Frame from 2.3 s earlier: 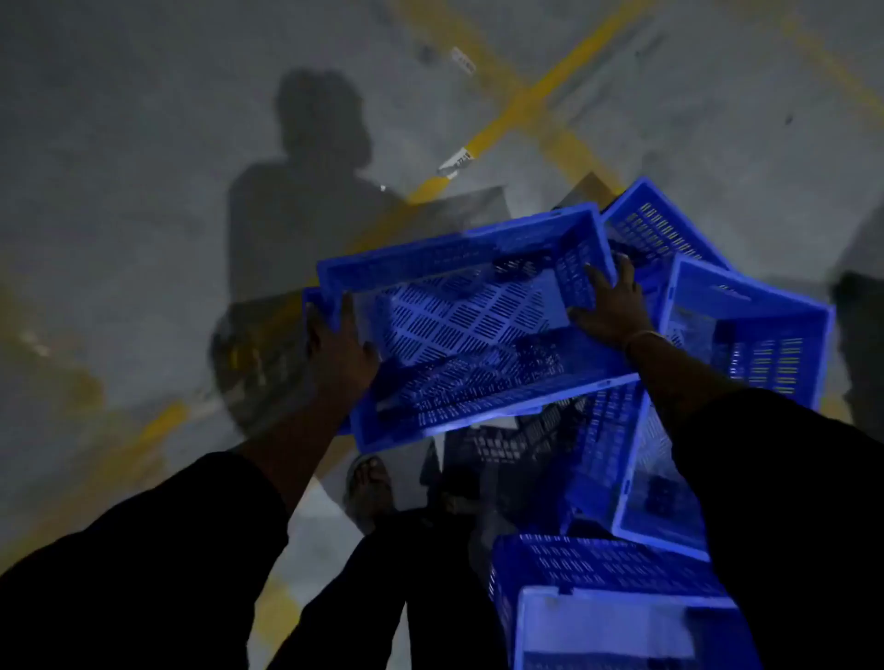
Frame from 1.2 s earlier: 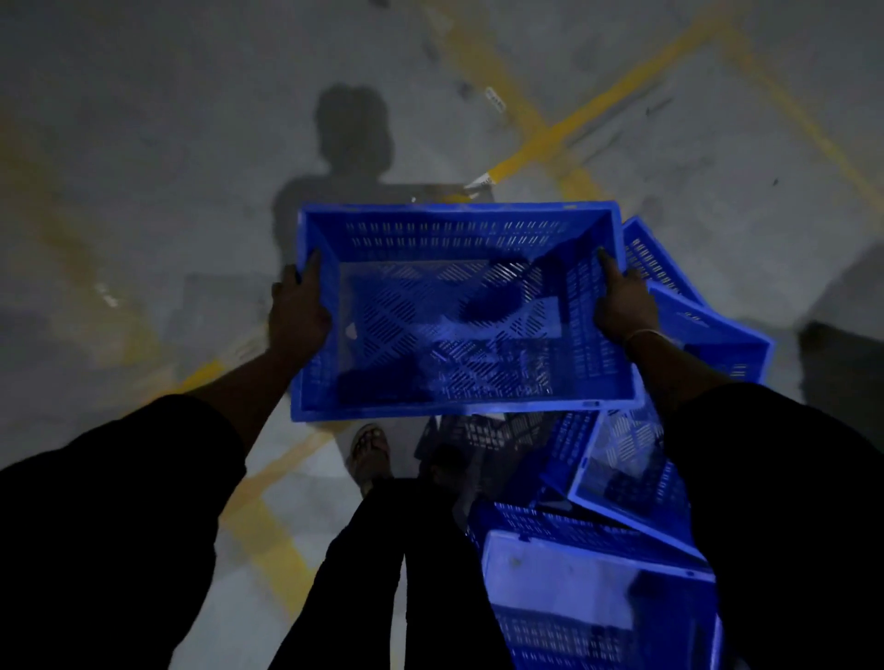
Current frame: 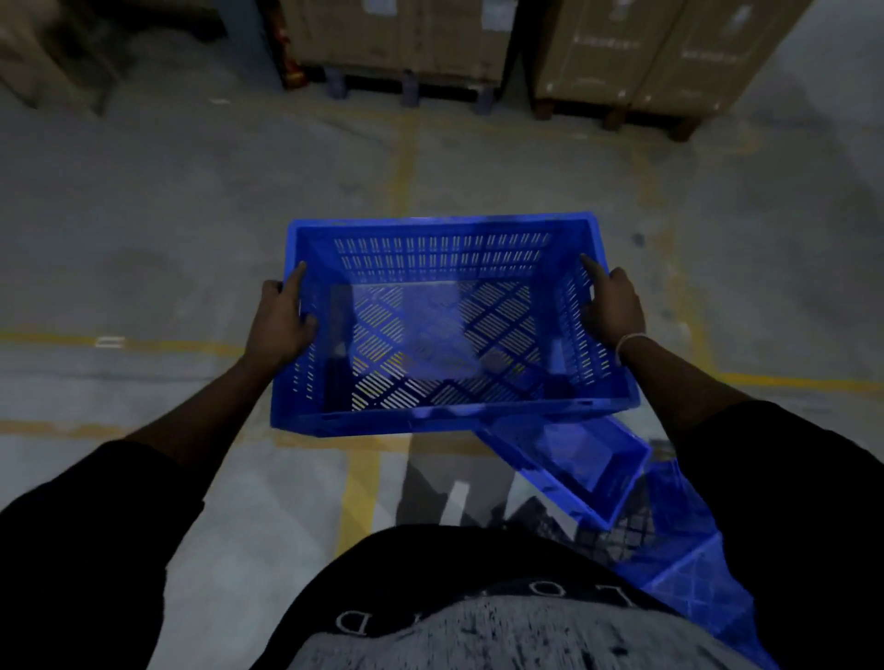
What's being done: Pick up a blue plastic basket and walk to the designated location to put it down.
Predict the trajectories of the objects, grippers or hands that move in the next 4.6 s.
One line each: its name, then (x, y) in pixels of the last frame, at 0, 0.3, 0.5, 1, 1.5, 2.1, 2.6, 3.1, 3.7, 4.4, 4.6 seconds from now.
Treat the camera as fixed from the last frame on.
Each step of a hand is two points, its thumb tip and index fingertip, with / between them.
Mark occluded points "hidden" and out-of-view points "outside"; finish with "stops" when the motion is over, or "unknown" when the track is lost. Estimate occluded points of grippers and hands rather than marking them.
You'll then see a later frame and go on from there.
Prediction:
blue plastic basket with lattice bottom: (449, 325) (302, 323) (223, 325) (38, 297) outside outside outside outside outside outside outside
left hand: (310, 315)/(296, 265) (139, 340)/(107, 288) (46, 363)/outside outside outside outside outside outside outside outside outside
right hand: (591, 304)/(588, 258) (443, 274)/(437, 228) (368, 261)/(353, 215) (167, 200)/(137, 166) outside outside outside outside outside outside outside

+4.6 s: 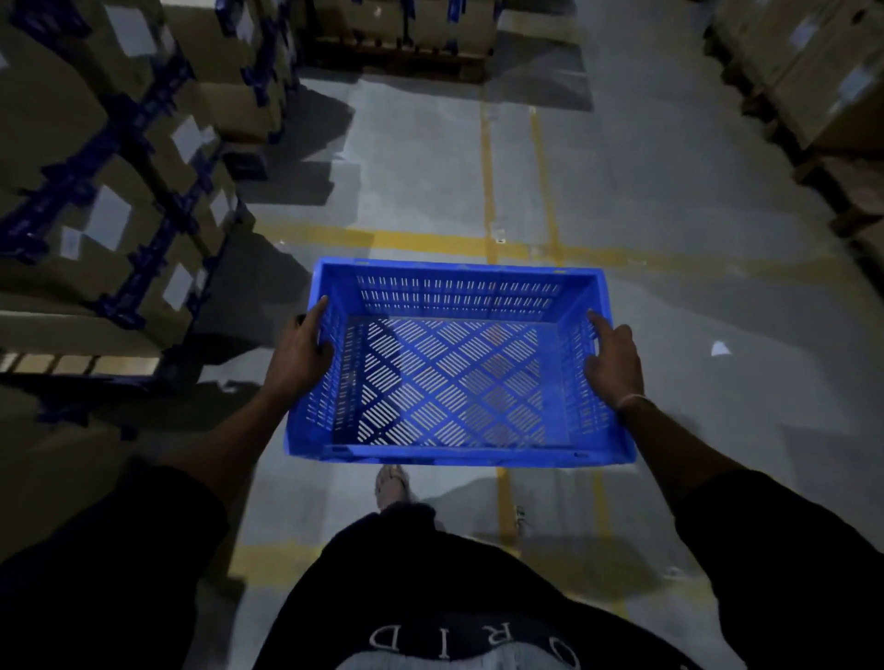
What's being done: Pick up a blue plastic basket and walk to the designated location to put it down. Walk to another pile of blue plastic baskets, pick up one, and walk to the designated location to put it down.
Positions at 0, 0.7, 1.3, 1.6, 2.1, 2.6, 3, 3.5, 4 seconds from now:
blue plastic basket with lattice bottom: (460, 363) (442, 198) (439, 202) (437, 230) (440, 248) stops
left hand: (329, 345)/(321, 298) (352, 183)/(350, 152) (377, 195)/(374, 179) (385, 223)/(384, 209) (391, 246)/(393, 232) (397, 246)/(403, 229) (417, 217)/(411, 205) (453, 138)/(452, 125) (480, 136)/(496, 129)
right hand: (598, 358)/(595, 315) (534, 206)/(535, 175) (505, 210)/(508, 187) (493, 237)/(494, 218) (489, 254)/(491, 237) (487, 257)/(491, 240) (478, 228)/(491, 220) (501, 162)/(523, 155) (517, 169)/(552, 176)

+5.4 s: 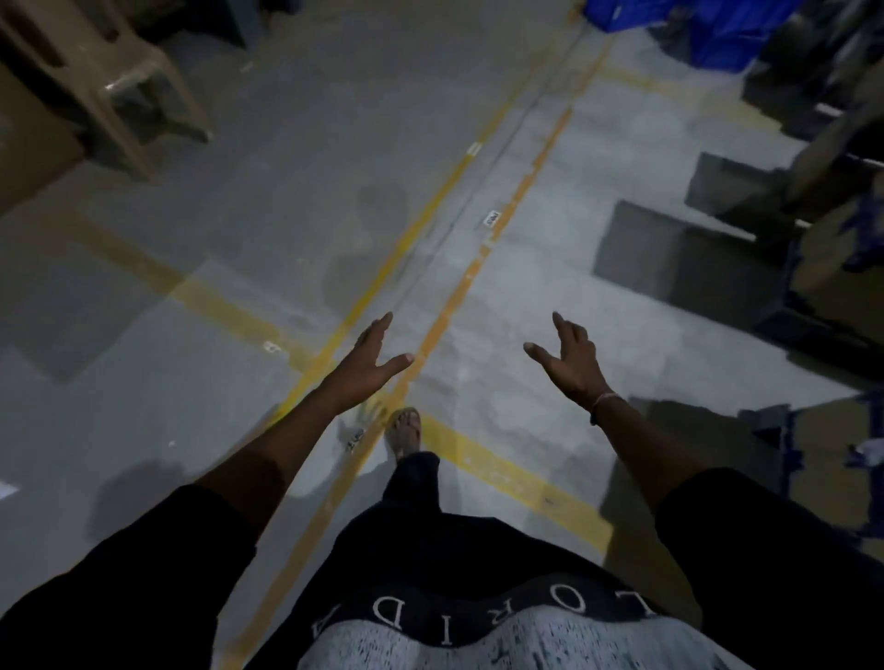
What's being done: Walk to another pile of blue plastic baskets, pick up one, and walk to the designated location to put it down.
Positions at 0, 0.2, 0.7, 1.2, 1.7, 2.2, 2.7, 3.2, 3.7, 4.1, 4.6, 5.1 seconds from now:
left hand: (413, 355)/(391, 313) (445, 273)/(429, 241) (523, 146)/(521, 125) (614, 52)/(604, 39) outside outside outside outside outside outside outside outside
right hand: (529, 343)/(556, 317) (550, 281)/(581, 264) (606, 170)/(637, 169) (677, 85)/(704, 83) (717, 20)/(741, 25) outside outside outside outside outside outside outside

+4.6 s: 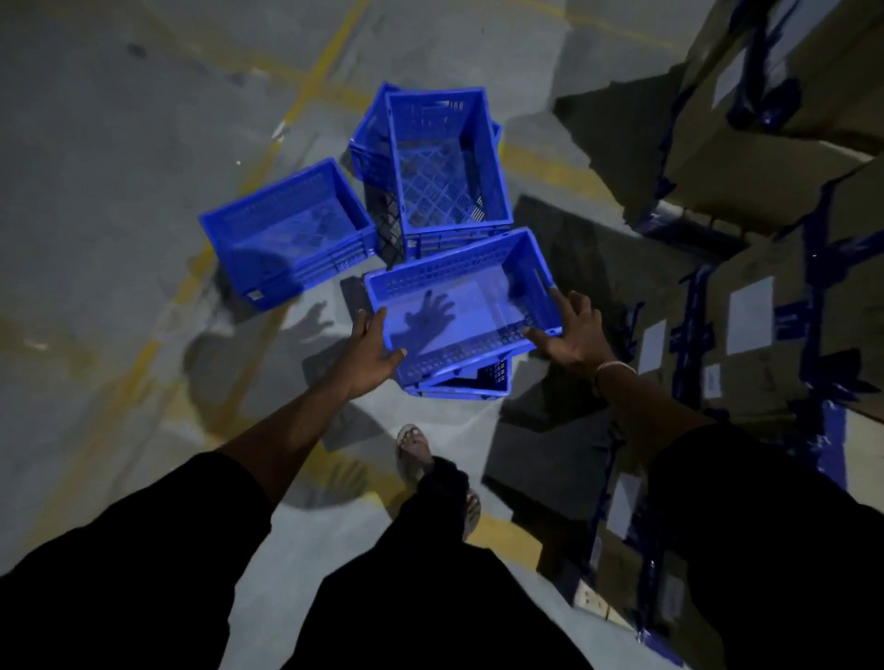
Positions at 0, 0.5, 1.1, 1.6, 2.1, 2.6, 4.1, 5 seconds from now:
blue plastic basket with solid bottom: (463, 307) (463, 308) (460, 314) (464, 305) (436, 281) (353, 314) outside outside
left hand: (403, 351)/(383, 308) (414, 324)/(389, 303) (405, 330)/(379, 309) (386, 326)/(365, 296) (313, 326)/(296, 297) (250, 441)/(173, 417) outside outside
right hand: (526, 324)/(556, 290) (519, 302)/(536, 275) (528, 294)/(533, 265) (550, 273)/(547, 241) (564, 199)/(553, 175) (448, 190)/(422, 167) outside outside

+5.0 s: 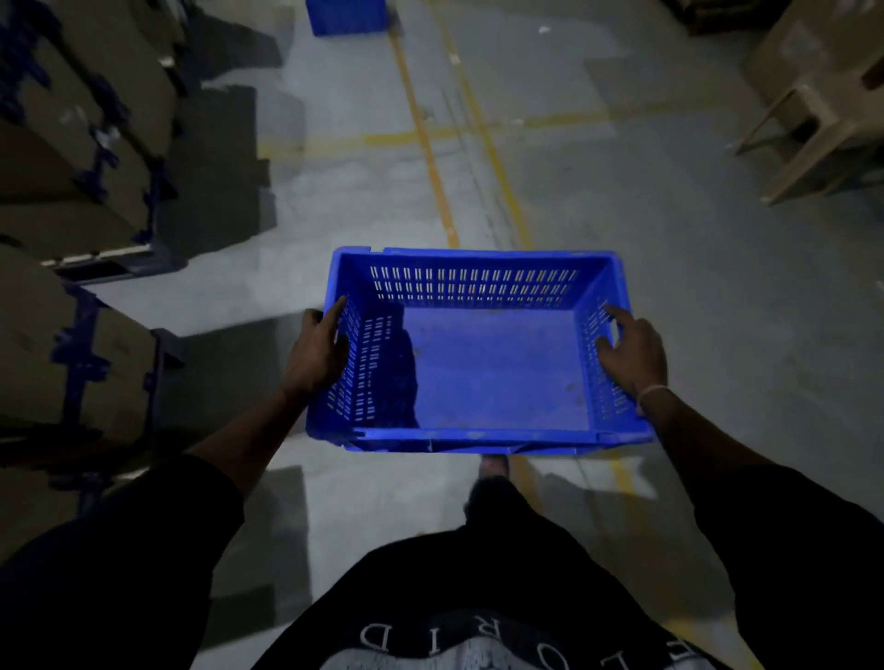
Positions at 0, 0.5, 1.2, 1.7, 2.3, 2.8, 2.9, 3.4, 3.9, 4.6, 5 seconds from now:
blue plastic basket with solid bottom: (479, 351) (444, 217) (390, 99) (368, 34) outside outside outside outside outside outside outside
left hand: (349, 339)/(339, 300) (340, 195)/(323, 166) (299, 66)/(284, 40) outside outside outside outside outside outside outside outside
right hand: (601, 341)/(611, 311) (537, 176)/(544, 155) (457, 49)/(465, 30) outside outside outside outside outside outside outside outside

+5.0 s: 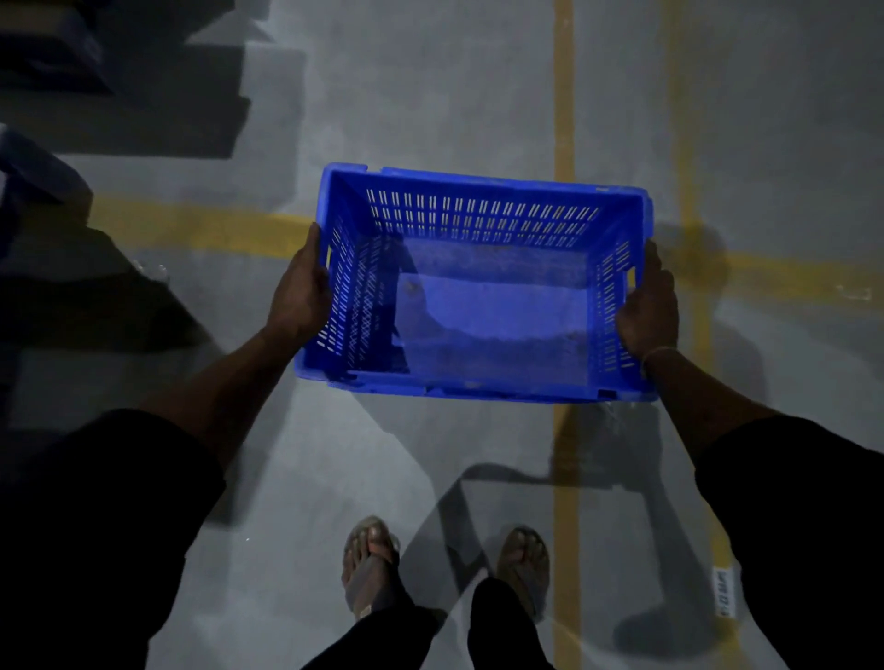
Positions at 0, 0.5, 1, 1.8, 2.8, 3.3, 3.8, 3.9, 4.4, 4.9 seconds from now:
blue plastic basket with solid bottom: (479, 286) (470, 286) (470, 284) (461, 298) (461, 298) (461, 298) (461, 298) (461, 298) (461, 298) hidden
left hand: (336, 272)/(338, 221) (344, 271)/(333, 227) (352, 290)/(311, 234) (381, 321)/(341, 263) unknown
right hand: (626, 296)/(652, 246) (624, 295)/(648, 236) (608, 308)/(647, 248) (576, 322)/(620, 263) unknown

